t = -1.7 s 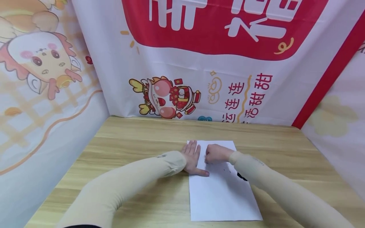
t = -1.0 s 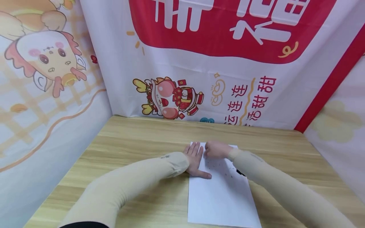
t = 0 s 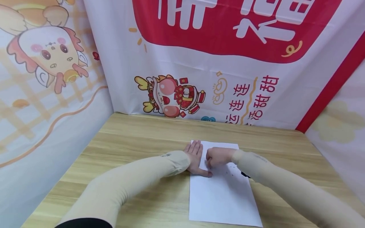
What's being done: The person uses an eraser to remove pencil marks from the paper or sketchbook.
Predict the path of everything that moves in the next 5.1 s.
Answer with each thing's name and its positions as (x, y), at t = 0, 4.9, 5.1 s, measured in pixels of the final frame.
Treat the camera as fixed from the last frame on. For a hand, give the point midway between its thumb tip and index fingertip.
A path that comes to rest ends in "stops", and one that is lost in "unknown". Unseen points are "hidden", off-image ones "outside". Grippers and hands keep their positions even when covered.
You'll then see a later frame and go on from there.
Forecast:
right hand: (203, 161) (222, 155) (232, 155)

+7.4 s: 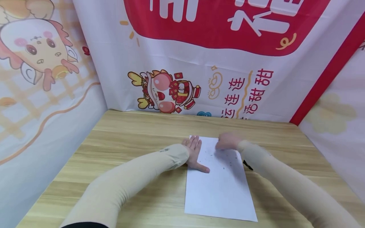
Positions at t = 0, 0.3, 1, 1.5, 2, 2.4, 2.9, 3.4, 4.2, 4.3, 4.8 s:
small white eraser: hidden (217, 156) (215, 161) (213, 161) hidden hidden hidden hidden (234, 148) (236, 148) (252, 150)
right hand: (214, 146) (213, 153) (210, 159) (209, 159) (217, 163) (214, 162) (213, 161) (214, 163) (232, 151) (234, 151) (250, 152)

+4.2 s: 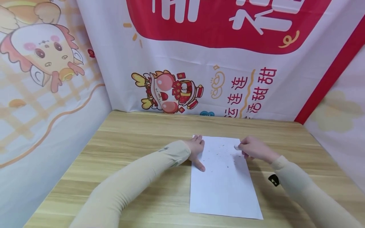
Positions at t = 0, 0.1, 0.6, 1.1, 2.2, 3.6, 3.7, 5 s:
small white eraser: (237, 148) (239, 147) (256, 149) (255, 153) stops
right hand: (235, 151) (237, 150) (253, 151) (254, 154) (254, 157) (253, 154) (254, 152) (256, 150)

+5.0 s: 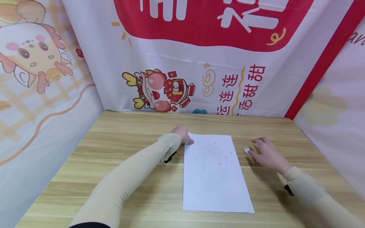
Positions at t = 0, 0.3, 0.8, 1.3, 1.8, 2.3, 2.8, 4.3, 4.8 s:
white sheet of paper: (214, 170) (214, 169) (211, 167) (199, 164) (198, 162) (191, 159) (189, 157) (188, 152) (188, 151)
left hand: (188, 139) (188, 138) (184, 134) (178, 128) (174, 126) (170, 122) (167, 120) (163, 119) (163, 119)

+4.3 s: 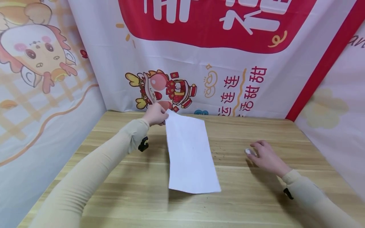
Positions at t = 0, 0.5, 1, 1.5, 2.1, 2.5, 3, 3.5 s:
white sheet of paper: (190, 151) (190, 151) (192, 149) (186, 155) (189, 154) (189, 154) (186, 163) hidden
left hand: (165, 119) (165, 119) (164, 119) (165, 119) (169, 120) (169, 121) (168, 131) unknown

